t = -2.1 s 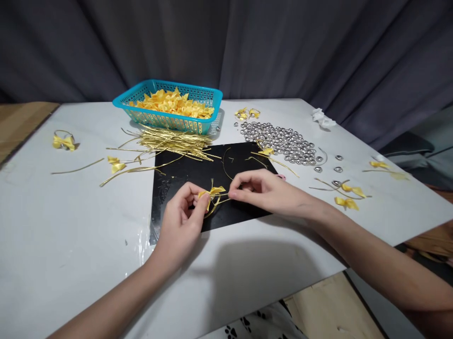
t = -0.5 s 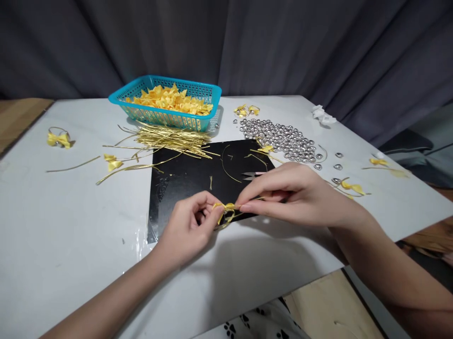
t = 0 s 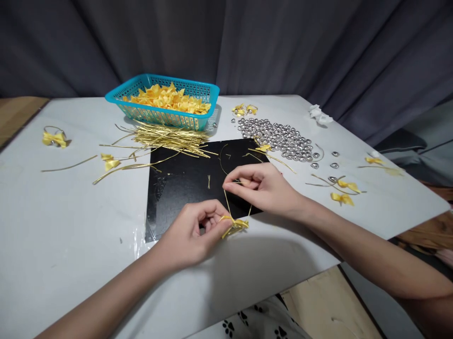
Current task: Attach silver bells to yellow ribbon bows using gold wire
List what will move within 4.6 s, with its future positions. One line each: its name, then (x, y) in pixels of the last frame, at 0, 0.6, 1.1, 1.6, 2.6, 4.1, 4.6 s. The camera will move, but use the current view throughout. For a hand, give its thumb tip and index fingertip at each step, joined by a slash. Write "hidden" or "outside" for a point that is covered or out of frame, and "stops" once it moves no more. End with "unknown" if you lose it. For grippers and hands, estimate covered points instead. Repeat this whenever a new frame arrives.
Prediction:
yellow ribbon bow with silver bell and gold loop: (234, 225) (231, 220) (218, 197) (214, 193) (233, 224) (227, 216) (212, 197)
gold wire strand: (227, 202) (228, 196) (239, 189) (219, 211) (224, 204) (227, 196) (217, 213)
left hand: (235, 218)/(229, 230) (235, 213)/(226, 226) (217, 195)/(211, 208) (214, 191)/(207, 205) (234, 222)/(222, 233) (231, 210)/(218, 223) (214, 193)/(205, 205)
right hand: (225, 185)/(227, 190) (230, 183)/(231, 187) (246, 183)/(246, 189) (237, 227)/(241, 235) (222, 191)/(221, 194) (233, 183)/(234, 188) (229, 222)/(231, 233)

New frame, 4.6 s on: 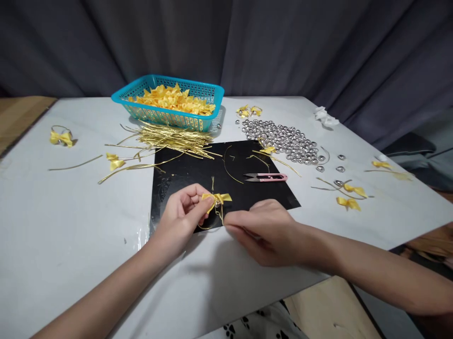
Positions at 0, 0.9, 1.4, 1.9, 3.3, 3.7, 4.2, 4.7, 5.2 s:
yellow ribbon bow with silver bell and gold loop: (217, 200) (216, 198) (218, 196) (217, 193) (219, 192) (221, 194) (222, 194) (210, 187) (206, 186)
gold wire strand: (222, 216) (221, 212) (231, 204) (228, 207) (234, 201) (232, 207) (233, 208) (230, 198) (227, 192)
left hand: (219, 196)/(210, 208) (217, 195)/(208, 208) (221, 195)/(216, 204) (220, 194)/(218, 201) (223, 192)/(218, 200) (219, 193)/(219, 207) (221, 195)/(221, 206) (213, 188)/(209, 194) (208, 185)/(204, 192)
right hand: (235, 226)/(236, 237) (238, 228)/(231, 235) (212, 203)/(221, 214) (213, 203)/(219, 209) (223, 204)/(230, 210) (218, 206)/(222, 219) (218, 204)/(222, 219) (230, 203)/(237, 211) (242, 196)/(233, 199)

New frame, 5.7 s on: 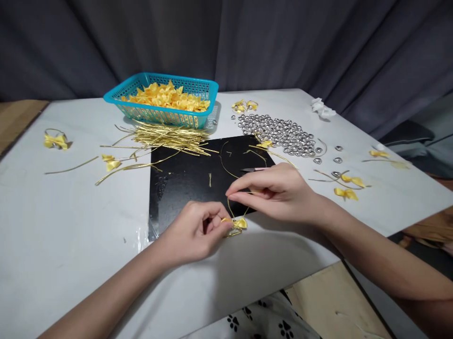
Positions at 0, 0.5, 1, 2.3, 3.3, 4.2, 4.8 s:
yellow ribbon bow with silver bell and gold loop: (236, 225) (238, 233) (223, 209) (208, 190) (210, 193) (209, 202) (212, 191)
gold wire strand: (229, 205) (227, 207) (229, 187) (215, 208) (216, 212) (232, 189) (214, 209)
left hand: (234, 225)/(223, 237) (239, 235)/(227, 245) (226, 204)/(218, 217) (209, 186)/(203, 198) (211, 189)/(205, 201) (211, 196)/(201, 210) (210, 186)/(202, 201)
right hand: (233, 197)/(230, 199) (228, 197)/(226, 197) (239, 178)/(239, 179) (228, 220)/(229, 225) (240, 226)/(239, 233) (240, 184)/(243, 189) (225, 226)/(226, 230)

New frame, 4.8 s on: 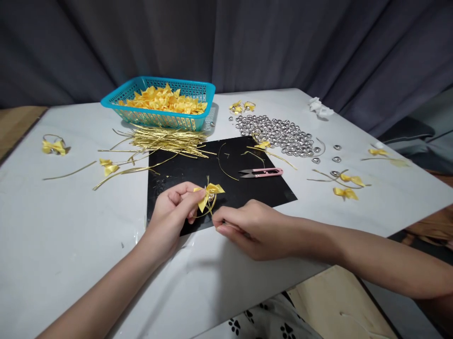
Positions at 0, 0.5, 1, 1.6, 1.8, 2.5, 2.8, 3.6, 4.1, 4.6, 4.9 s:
yellow ribbon bow with silver bell and gold loop: (209, 194) (211, 199) (226, 223) (208, 194) (208, 194) (217, 206) (217, 207) (214, 209) (220, 210) (214, 206) (221, 211)
gold wire strand: (211, 213) (213, 218) (225, 200) (211, 217) (211, 212) (219, 225) (218, 226) (218, 225) (224, 200) (219, 219) (224, 193)
left hand: (207, 190)/(199, 205) (211, 196)/(204, 209) (228, 217)/(217, 230) (207, 189)/(198, 205) (208, 190)/(198, 207) (216, 202)/(213, 214) (218, 205)/(212, 216) (215, 209)/(214, 216) (215, 214)/(213, 222) (215, 204)/(209, 213) (216, 215)/(212, 224)
right hand: (222, 230)/(223, 234) (229, 232)/(228, 237) (227, 187)/(230, 190) (225, 234)/(226, 239) (221, 231)/(220, 234) (216, 198)/(220, 200) (215, 206)/(222, 204) (219, 200)/(222, 205) (226, 193)/(230, 200) (215, 198)/(217, 202) (224, 179)/(230, 187)

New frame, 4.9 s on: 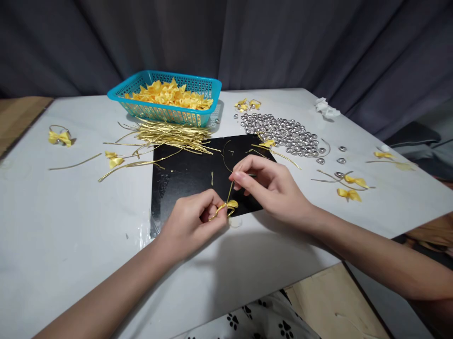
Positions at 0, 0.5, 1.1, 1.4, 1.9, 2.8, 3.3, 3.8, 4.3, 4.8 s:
yellow ribbon bow with silver bell and gold loop: (226, 206) (226, 204) (224, 204) (224, 203) (223, 203) (235, 215) (239, 217) (239, 215) (231, 212) (218, 209)
gold wire strand: (231, 188) (248, 179) hidden hidden hidden (262, 166) (262, 168) (264, 164) (270, 156) (230, 148)
left hand: (221, 210)/(217, 219) (221, 208)/(215, 217) (221, 207)/(216, 215) (220, 205)/(216, 215) (219, 204)/(214, 212) (241, 216)/(227, 226) (239, 212)/(230, 226) (238, 207)/(233, 226) (225, 200)/(214, 223) (216, 203)/(210, 194)
right hand: (232, 174)/(237, 182) (261, 152)/(259, 166) unknown

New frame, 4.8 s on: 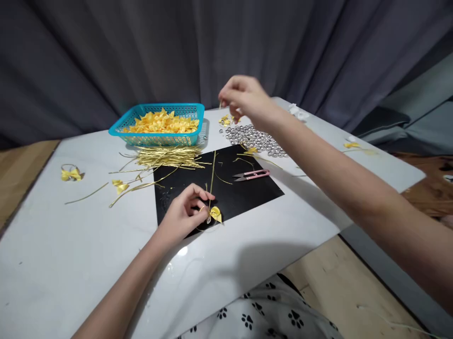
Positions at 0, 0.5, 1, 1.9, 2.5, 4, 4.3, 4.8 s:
gold wire strand: (214, 165) (222, 174) stops
pink thread snips: (252, 174) (252, 174) (255, 177) (237, 210) (235, 212) (235, 214) stops
left hand: (211, 209)/(205, 203) (217, 208)/(222, 200) (214, 208)/(221, 193) (223, 218)/(222, 192) (224, 220)/(223, 197) (224, 224)/(225, 199) stops
right hand: (221, 99)/(225, 103) (232, 140)/(233, 138) (262, 178)/(262, 181) (236, 215)/(244, 223) (233, 209)/(241, 221) (231, 213)/(241, 223) stops

